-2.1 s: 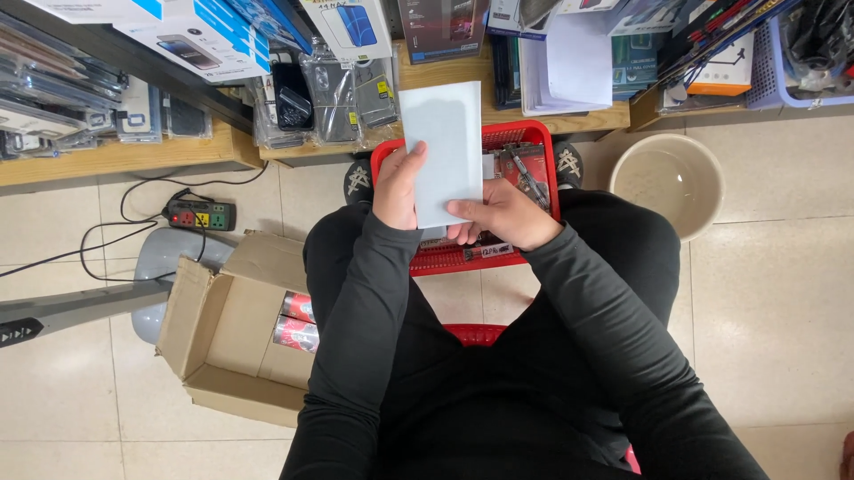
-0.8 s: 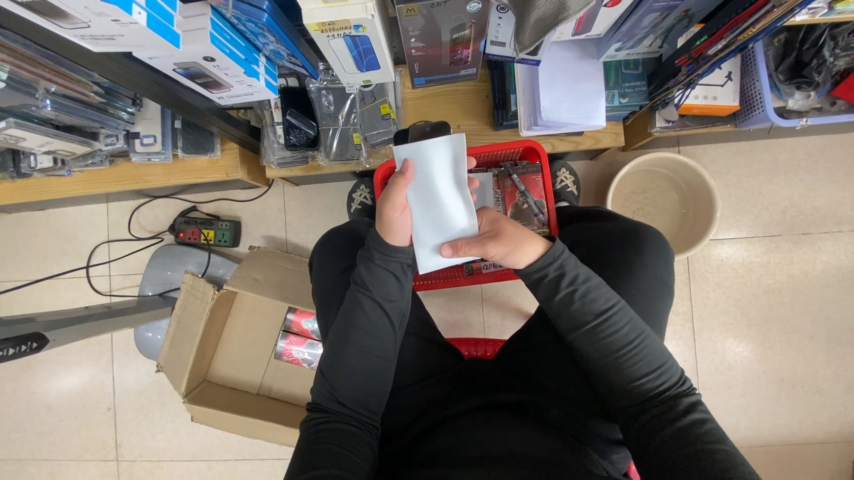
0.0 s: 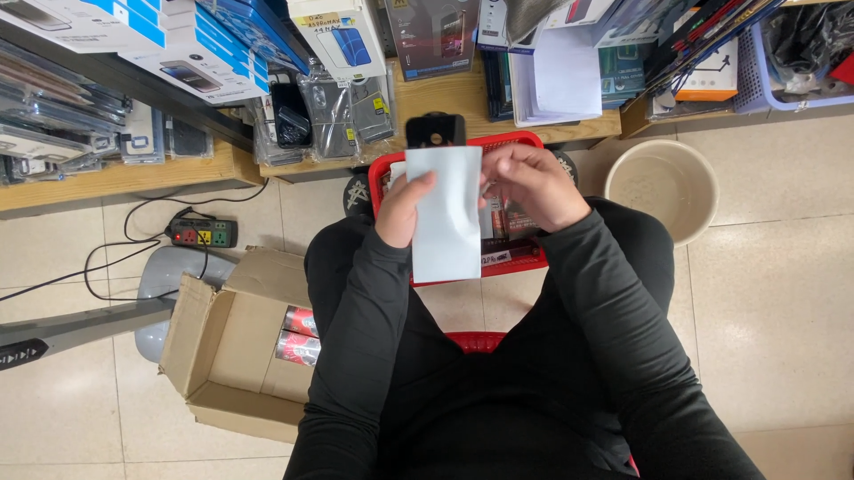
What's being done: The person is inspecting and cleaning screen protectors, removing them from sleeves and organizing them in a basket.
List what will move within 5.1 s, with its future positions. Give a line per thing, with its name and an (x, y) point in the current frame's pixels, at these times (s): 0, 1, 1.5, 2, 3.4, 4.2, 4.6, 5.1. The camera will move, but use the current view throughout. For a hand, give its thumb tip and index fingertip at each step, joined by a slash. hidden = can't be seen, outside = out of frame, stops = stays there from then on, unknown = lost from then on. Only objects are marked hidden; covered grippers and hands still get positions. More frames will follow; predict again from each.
white protective sleeve: (444, 213) (483, 268) (471, 285) (455, 286) (417, 264) (427, 267) (430, 277) (404, 259)
black glass screen protector: (435, 132) (518, 177) (488, 217) (476, 224) (425, 195) (432, 198) (454, 212) (408, 181)
left hand: (429, 168)/(469, 168) (479, 193)/(542, 204) (463, 176)/(518, 193) (453, 190)/(501, 184) (389, 152)/(426, 128) (392, 155)/(432, 129) (429, 178)/(462, 154) (367, 151)/(402, 123)
right hand: (494, 161)/(477, 170) (578, 110)/(522, 108) (518, 147)/(486, 154) (514, 144)/(468, 157) (439, 248)/(412, 201) (439, 243)/(412, 201) (473, 204)/(454, 148) (415, 289)/(384, 249)

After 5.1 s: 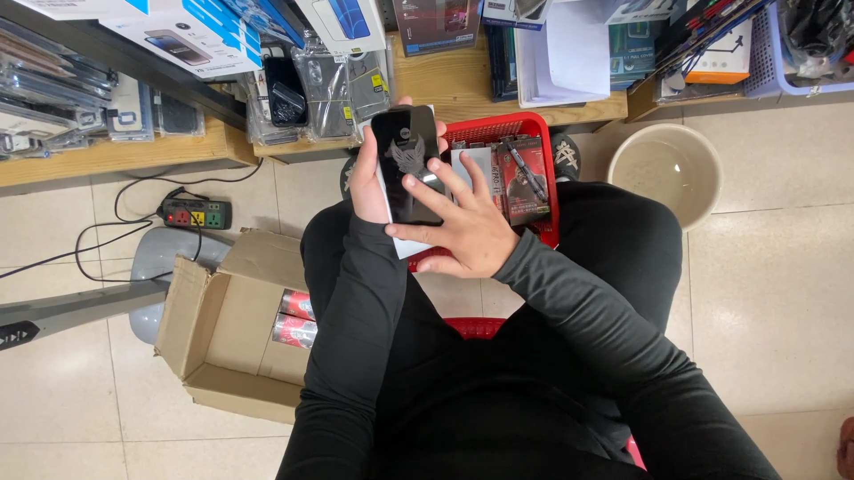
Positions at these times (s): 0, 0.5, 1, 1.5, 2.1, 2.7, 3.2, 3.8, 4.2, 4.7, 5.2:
white protective sleeve: (406, 244) (441, 264) (444, 261) (444, 255) (446, 257) (423, 238) (408, 222) stops
black glass screen protector: (410, 163) (458, 203) (459, 199) (447, 189) (441, 185) (405, 167) (377, 156) (390, 155) (383, 153) (392, 153) (413, 163)
left hand: (368, 131)/(405, 101) (434, 162)/(442, 145) (435, 153)/(459, 141) (406, 143)/(457, 136) (398, 135)/(441, 127) (356, 124)/(388, 98) (321, 127)/(343, 88) (329, 130)/(357, 93) (322, 130)/(351, 95) (330, 131)/(360, 96) (359, 122)/(390, 98)
right hand: (417, 276)/(385, 234) (461, 205)/(440, 148) (456, 203)/(444, 137) (473, 181)/(473, 114) (473, 186)/(461, 120) (455, 222)/(433, 168) (461, 245)/(428, 208) (449, 257)/(420, 207) (460, 239)/(438, 180) (452, 254)/(430, 199) (444, 276)/(411, 229)

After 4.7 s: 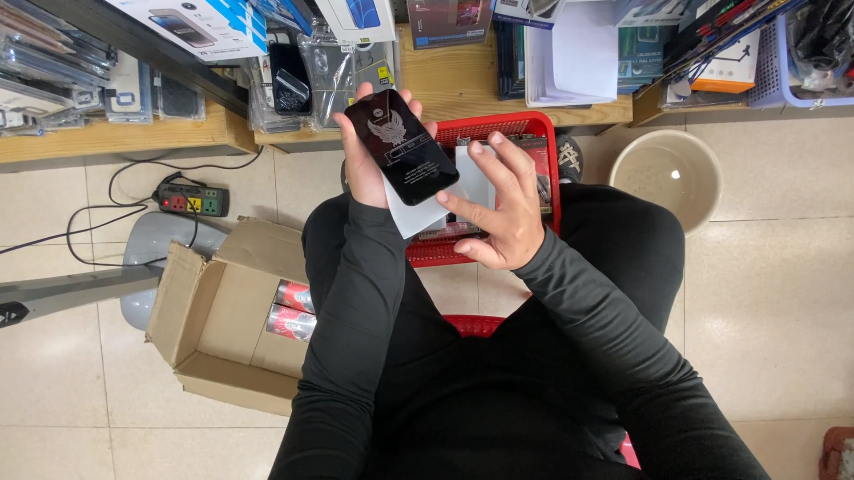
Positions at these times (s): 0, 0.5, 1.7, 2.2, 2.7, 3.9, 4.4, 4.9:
white protective sleeve: (416, 215) (414, 214) (453, 188) (458, 187) (461, 193) stops
black glass screen protector: (400, 147) (422, 158) (471, 171) (508, 172) (536, 177) stops
left hand: (339, 121)/(370, 87) (369, 113)/(401, 90) (491, 167)/(461, 100) (467, 158)/(456, 102) (457, 176)/(468, 103) (463, 169)/(481, 109) stops
right hand: (460, 251)/(439, 194) (450, 273)/(418, 225) (503, 136)/(504, 151) (537, 124)/(499, 106) (599, 134)/(512, 111) (596, 129)/(496, 150) (595, 119)/(500, 123) (591, 124)/(502, 114)

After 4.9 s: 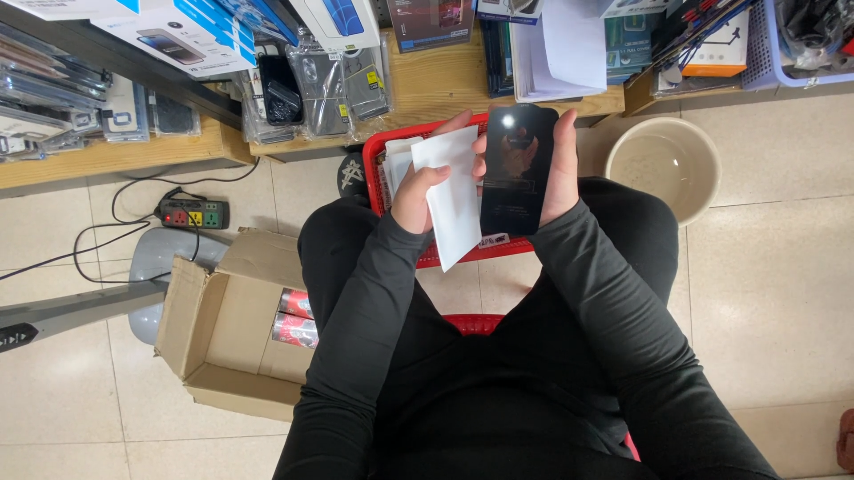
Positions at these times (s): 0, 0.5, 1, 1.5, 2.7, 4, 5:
white protective sleeve: (452, 196) (450, 196) (449, 170) (470, 168) (462, 239) (466, 247) (464, 251)
black glass screen protector: (516, 171) (518, 173) (505, 163) (483, 150) (464, 162) (460, 162) (462, 172)
left hand: (448, 169)/(465, 110) (447, 169)/(468, 112) (468, 171)/(457, 111) (495, 169)/(470, 114) (439, 163)/(481, 137) (428, 152)/(488, 145) (425, 162)/(493, 165)
right hand: (571, 118)/(484, 113) (571, 125)/(481, 134) (542, 136)/(495, 103) (493, 136)/(508, 93) (504, 128)/(495, 161) (506, 136)/(484, 153) (504, 148)/(484, 171)

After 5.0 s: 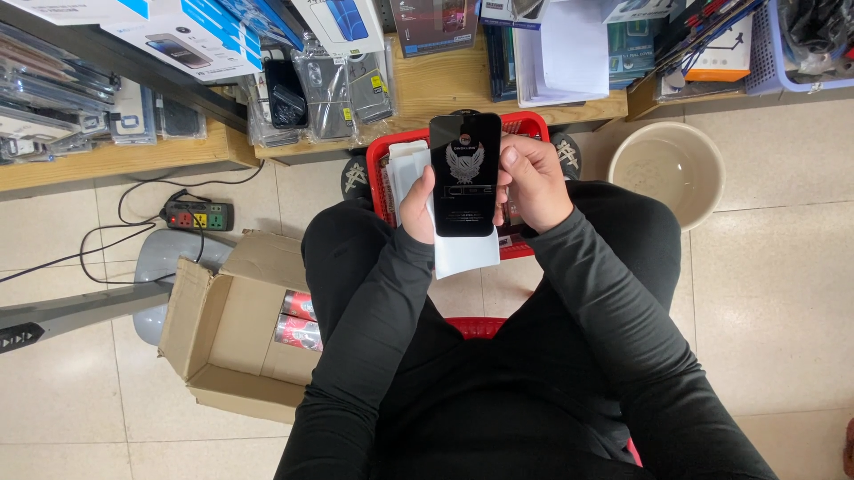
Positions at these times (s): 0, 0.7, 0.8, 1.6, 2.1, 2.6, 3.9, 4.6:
white protective sleeve: (466, 253) (468, 254) (467, 254) (492, 237) (493, 245) (500, 247) (470, 207) (439, 166)
black glass screen protector: (464, 175) (467, 173) (469, 172) (589, 131) (573, 137) (536, 143) hidden hidden
left hand: (428, 165)/(495, 168) (433, 164)/(496, 164) (434, 162)/(498, 161) (509, 204)/(517, 202) (516, 217)/(519, 206) (512, 210)/(518, 205) (479, 164)/(470, 174) (377, 114)/(397, 109)
right hand: (506, 152)/(487, 174) (504, 144)/(491, 174) (507, 140)/(483, 139) (664, 83)/(595, 55) (643, 83)/(571, 61) (591, 96)/(533, 73) (483, 164)/(479, 159) (438, 217)/(442, 229)

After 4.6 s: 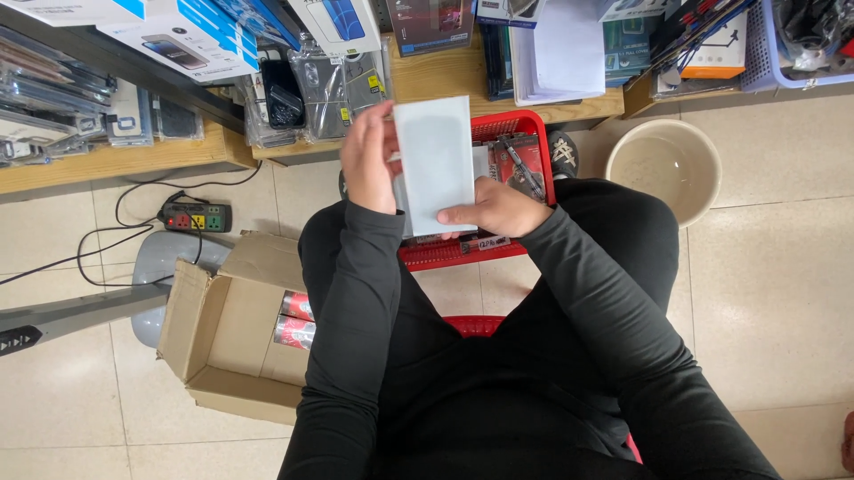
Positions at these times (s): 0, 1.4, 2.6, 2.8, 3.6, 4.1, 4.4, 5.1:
white protective sleeve: (436, 165) (447, 183) (415, 196) (415, 196) (415, 196) (415, 196) (415, 196) hidden
white sleeve with screen protector: (480, 163) (480, 163) (480, 163) (480, 163) (480, 163) (450, 178) (421, 125) (420, 175)
left hand: (373, 113)/(393, 108) (428, 130)/(432, 137) (367, 127)/(366, 111) (366, 124)/(370, 113) (390, 130)/(388, 116) (392, 130)/(390, 118) (399, 124)/(386, 104) (382, 128)/(437, 119)
right hand: (435, 215)/(439, 227) (461, 160)/(466, 187) (430, 230)/(433, 222) (431, 238)/(437, 229) (451, 208)/(482, 193) (461, 194)/(471, 194) (458, 164)/(455, 170) (439, 226)/(441, 235)

